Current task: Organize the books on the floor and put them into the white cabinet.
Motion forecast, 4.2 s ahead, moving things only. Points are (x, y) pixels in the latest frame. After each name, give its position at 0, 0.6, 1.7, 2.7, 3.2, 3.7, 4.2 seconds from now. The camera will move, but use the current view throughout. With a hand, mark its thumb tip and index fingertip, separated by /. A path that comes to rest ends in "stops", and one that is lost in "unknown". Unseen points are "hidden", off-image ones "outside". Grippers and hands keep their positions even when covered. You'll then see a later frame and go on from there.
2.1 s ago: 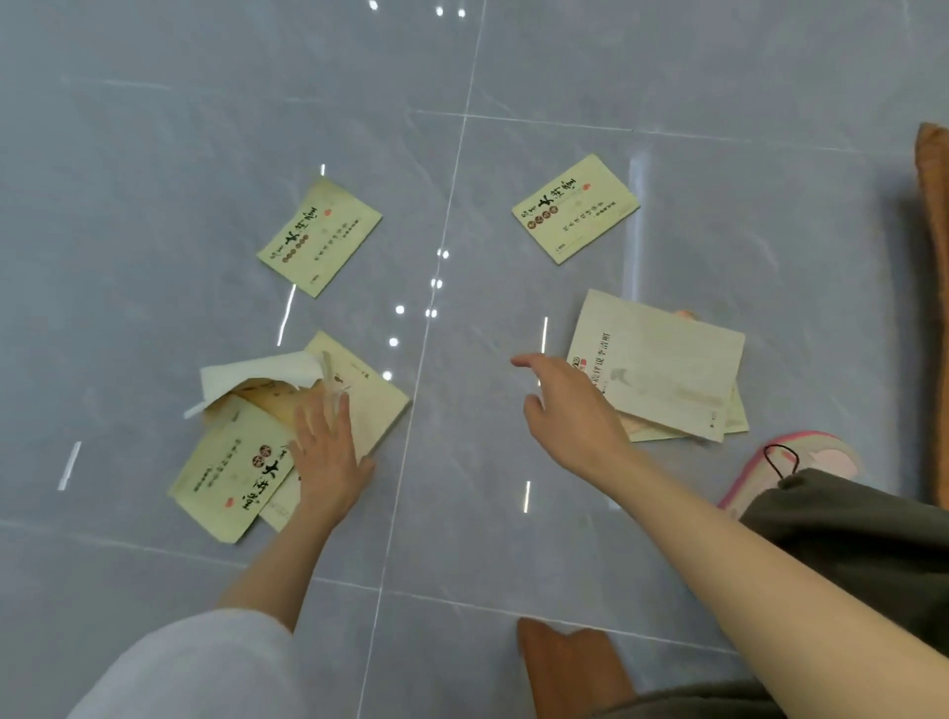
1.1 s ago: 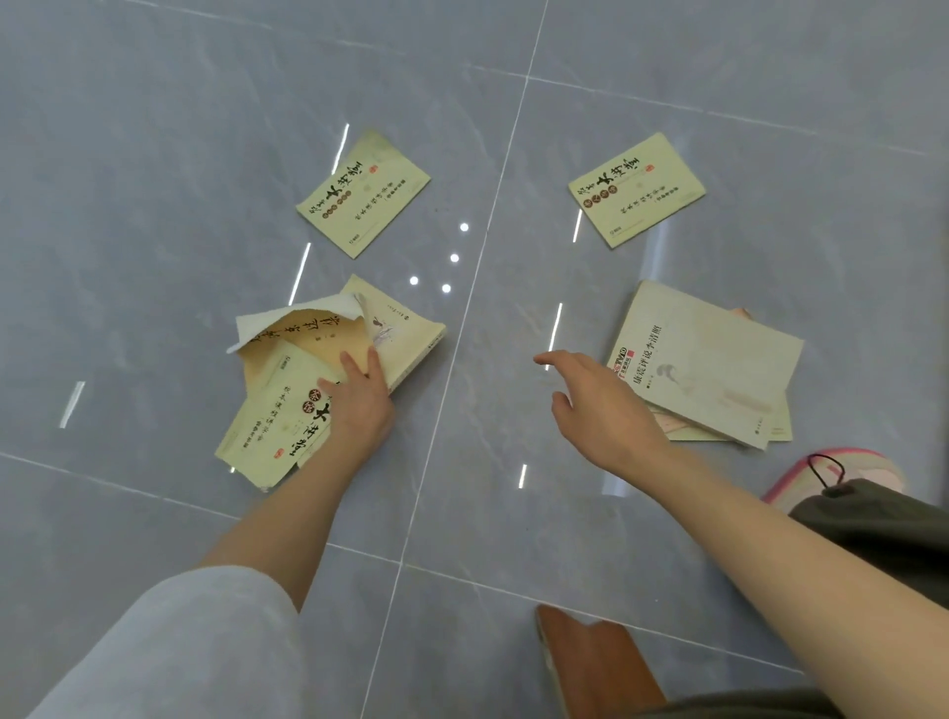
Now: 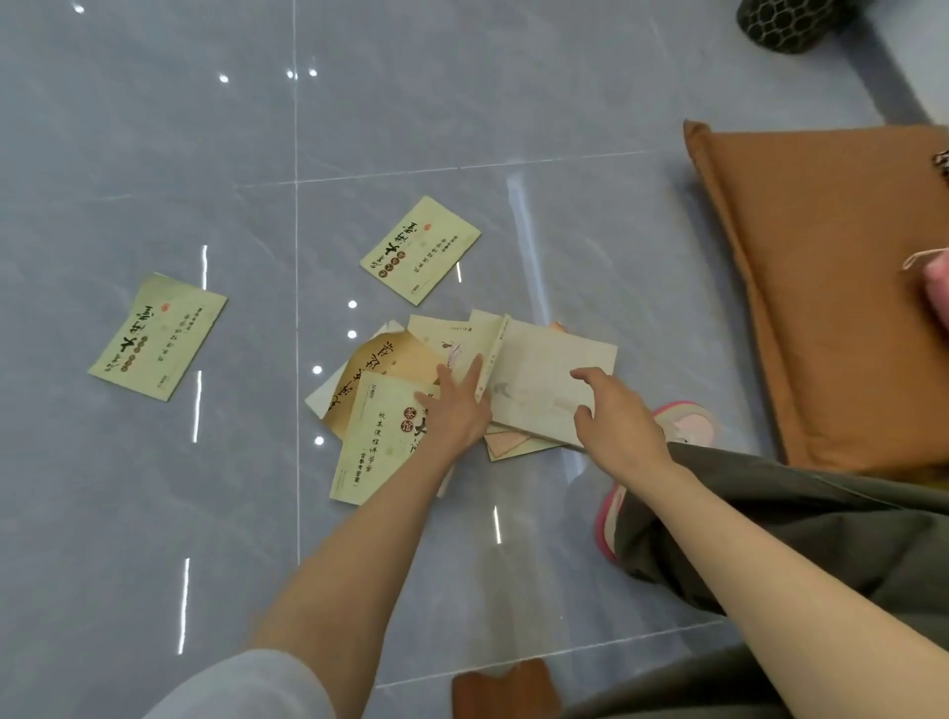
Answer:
thin pale green booklet: (385, 440) (394, 443) (472, 428) (568, 376) (578, 362) (579, 374) (562, 378)
thin pale green booklet: (421, 249) (421, 249) (421, 249) (421, 249) (421, 249) (422, 242) (477, 257)
orange-tan paperback book: (378, 371) (395, 361) (437, 358) (539, 314) stops
large cream book with calligraphy: (457, 353) (465, 401) (465, 401) (535, 424) (551, 436) stops
off-white CCTV book: (546, 381) (546, 381) (546, 381) (493, 347) (482, 355) stops
left hand: (490, 389)/(477, 357) (402, 409)/(370, 347) (451, 421)/(393, 378) (514, 373)/(496, 343) (438, 317)/(430, 281) (416, 299)/(418, 257) (454, 309)/(461, 272)
right hand: (587, 402)/(577, 365) (517, 411)/(502, 377) (497, 455)/(506, 403) (593, 417)/(590, 358) (529, 371)/(506, 324) (537, 374)/(504, 326) (550, 375)/(555, 329)

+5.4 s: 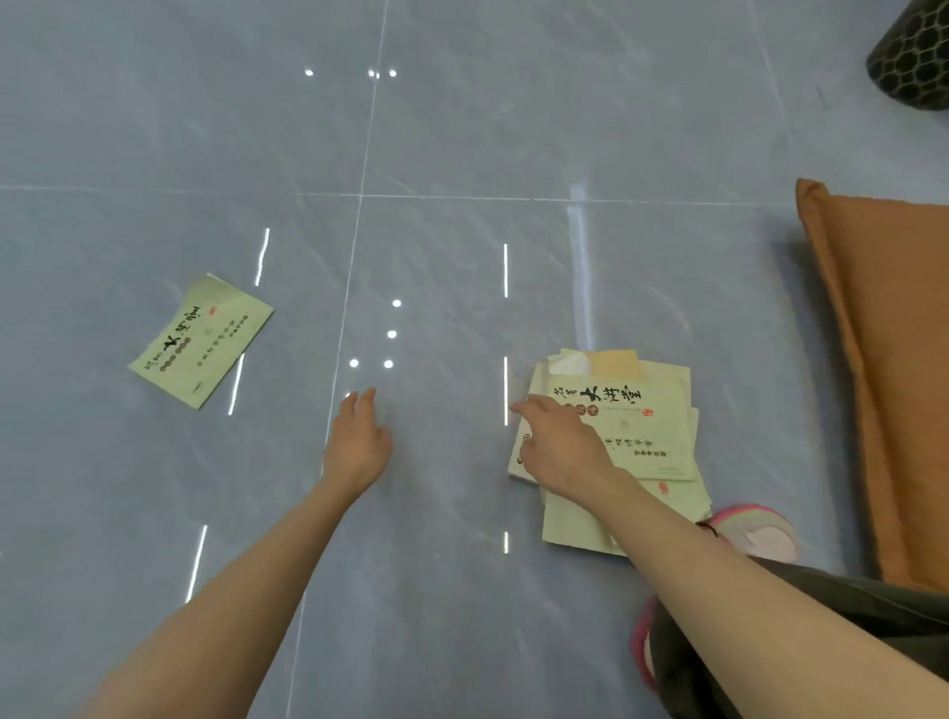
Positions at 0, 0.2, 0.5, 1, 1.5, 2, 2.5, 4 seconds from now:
thin pale green booklet: (660, 497) (660, 497) (660, 497) (660, 497) (660, 497) (660, 497) (660, 497) (657, 531)
thin pale green booklet: (200, 340) (200, 340) (200, 340) (212, 341) (363, 421) (393, 418) (594, 404) (625, 444)
orange-tan paperback book: (605, 365) (605, 365) (605, 365) (605, 365) (605, 365) (605, 365) (605, 365) (620, 380)
large cream book with calligraphy: (593, 511) (593, 511) (593, 511) (593, 511) (593, 511) (593, 511) (593, 511) (555, 547)
off-white CCTV book: (528, 430) (528, 430) (528, 430) (528, 430) (528, 430) (528, 430) hidden (541, 488)
left hand: (380, 426)/(368, 388) (296, 433)/(273, 398) (240, 421)/(216, 382) (237, 416)/(225, 385) (401, 472)/(401, 452) (399, 463)/(396, 408) (558, 441)/(599, 397) (634, 456)/(573, 372)
right hand: (532, 439)/(512, 399) (476, 437)/(455, 399) (429, 441)/(410, 405) (441, 436)/(422, 400) (487, 470)/(471, 432) (549, 486)/(534, 441) (692, 484)/(693, 438) (649, 468)/(719, 433)

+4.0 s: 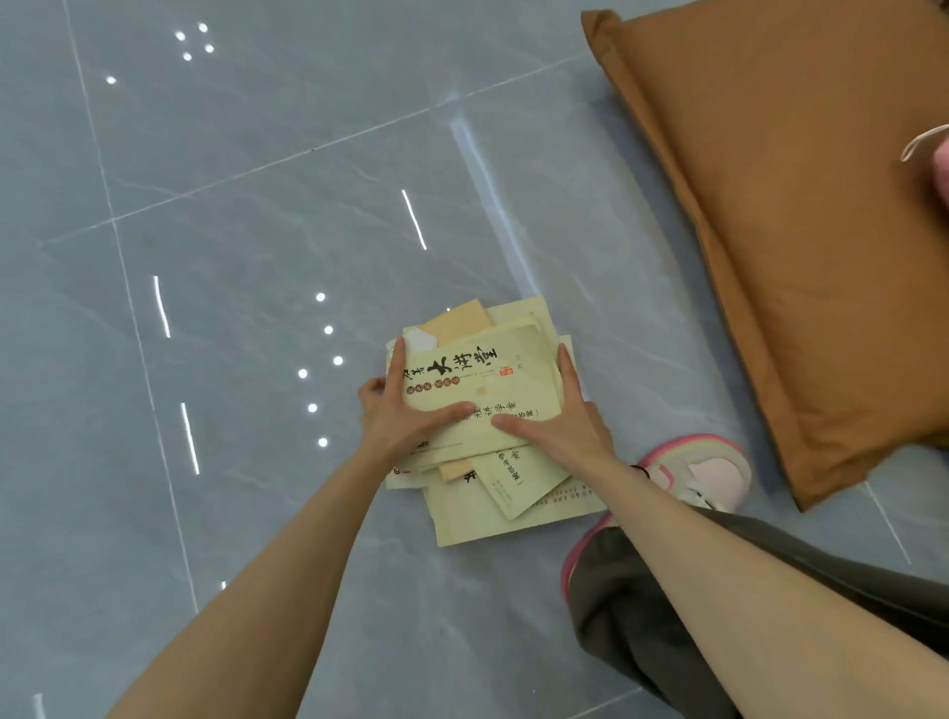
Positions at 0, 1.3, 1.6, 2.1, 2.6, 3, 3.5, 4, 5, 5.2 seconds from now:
orange-tan paperback book: (452, 325) outside hidden hidden hidden hidden hidden hidden hidden hidden
large cream book with calligraphy: (482, 504) outside hidden hidden hidden hidden hidden hidden hidden hidden
off-white CCTV book: (405, 474) outside hidden hidden hidden hidden hidden hidden hidden hidden

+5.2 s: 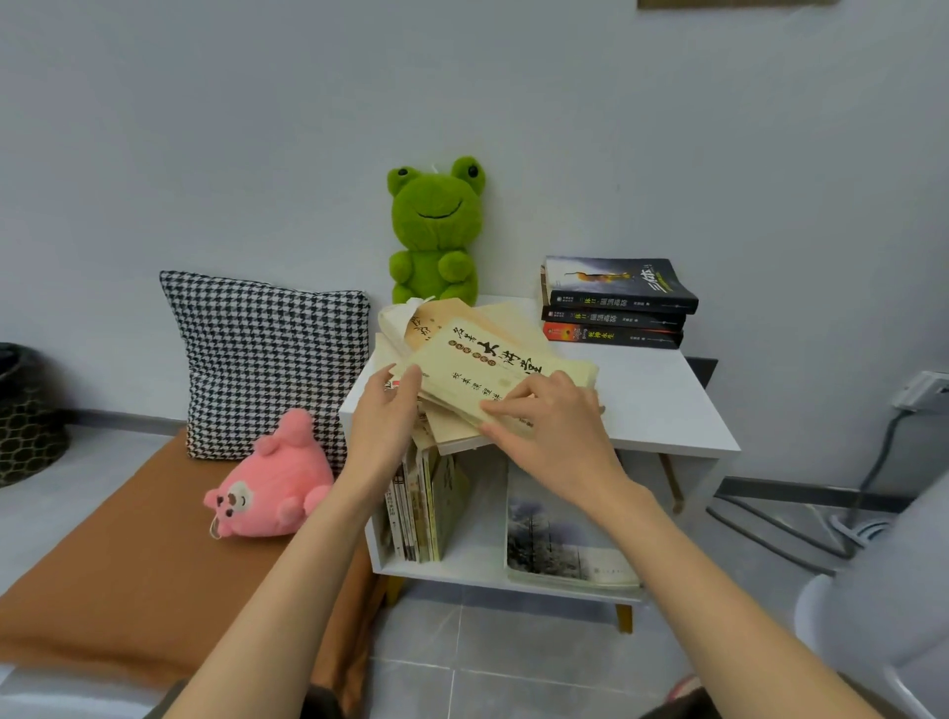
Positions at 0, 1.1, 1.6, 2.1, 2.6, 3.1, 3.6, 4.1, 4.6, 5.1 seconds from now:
thin pale green booklet: (497, 374) (667, 326) (700, 343) (691, 351) (705, 354) (657, 436) (547, 582) (498, 563) (464, 519) (464, 498)
left hand: (418, 367)/(410, 360) (593, 370)/(599, 287) (620, 353)/(628, 269) (624, 362)/(618, 290) (634, 376)/(640, 302) (596, 464)/(615, 390) (521, 582)/(523, 568) (471, 535)/(471, 551) (458, 506)/(455, 527) (409, 516)/(435, 476)
right hand: (480, 418)/(477, 398) (709, 333)/(707, 318) (753, 310)/(765, 294) (720, 345)/(733, 327) (737, 381)/(731, 369) (669, 430)/(679, 414) (575, 560)/(561, 533) (540, 615)/(538, 582) (489, 588)/(484, 567) (489, 556)/(483, 554)

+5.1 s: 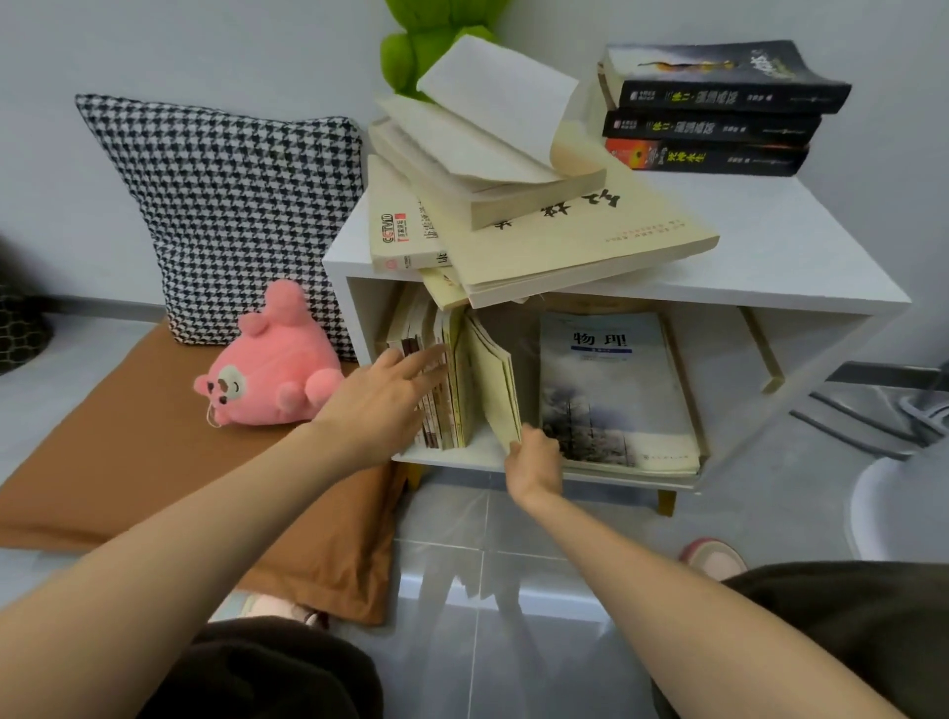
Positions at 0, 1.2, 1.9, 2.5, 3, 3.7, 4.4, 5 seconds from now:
thin pale green booklet: (494, 379) (468, 360) (467, 360) (465, 361) (463, 362) (499, 372) stops
left hand: (428, 399)/(459, 352) (424, 385)/(465, 359) (424, 389)/(467, 364) (421, 391)/(476, 353) (419, 390)/(473, 362) (424, 379)/(461, 345) (425, 245)/(427, 160) (425, 211)/(447, 174)
right hand: (523, 444)/(516, 442) (470, 422)/(475, 401) (456, 421)/(477, 374) (449, 436)/(479, 373) (458, 438)/(477, 384) (513, 410)/(501, 376) (584, 293)/(552, 267) (518, 173)/(503, 153)

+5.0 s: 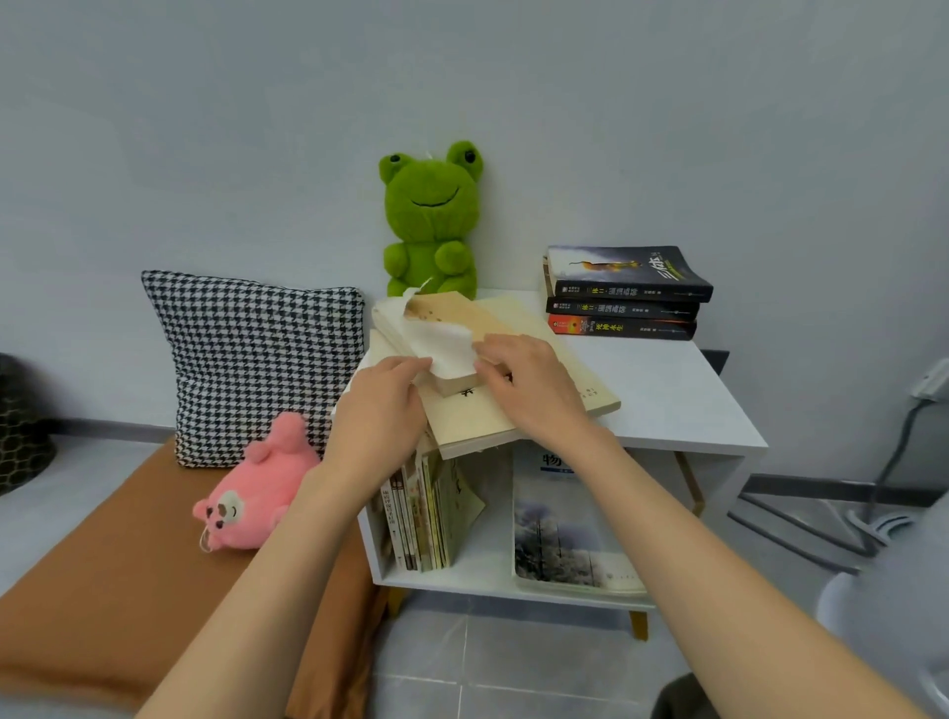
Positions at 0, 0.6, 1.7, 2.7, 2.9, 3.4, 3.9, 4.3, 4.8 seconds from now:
orange-tan paperback book: (452, 335) (466, 366) (538, 427) (532, 581) (516, 586) (471, 549) (469, 508) (488, 491) (487, 484)
left hand: (410, 384)/(427, 355) (402, 425)/(442, 368) (511, 520)/(553, 489) (482, 563)/(473, 544) (470, 555)/(461, 556) (449, 514)/(441, 509) (450, 481)/(440, 477) (476, 487)/(471, 493) (429, 515)/(451, 472)
right hand: (477, 357)/(468, 340) (530, 384)/(504, 378) (623, 439)/(615, 428) (546, 525)/(547, 516) (534, 523)/(529, 506) (486, 519)/(492, 544) (448, 588)/(492, 498) (451, 532)/(492, 490) (468, 520)/(490, 479)

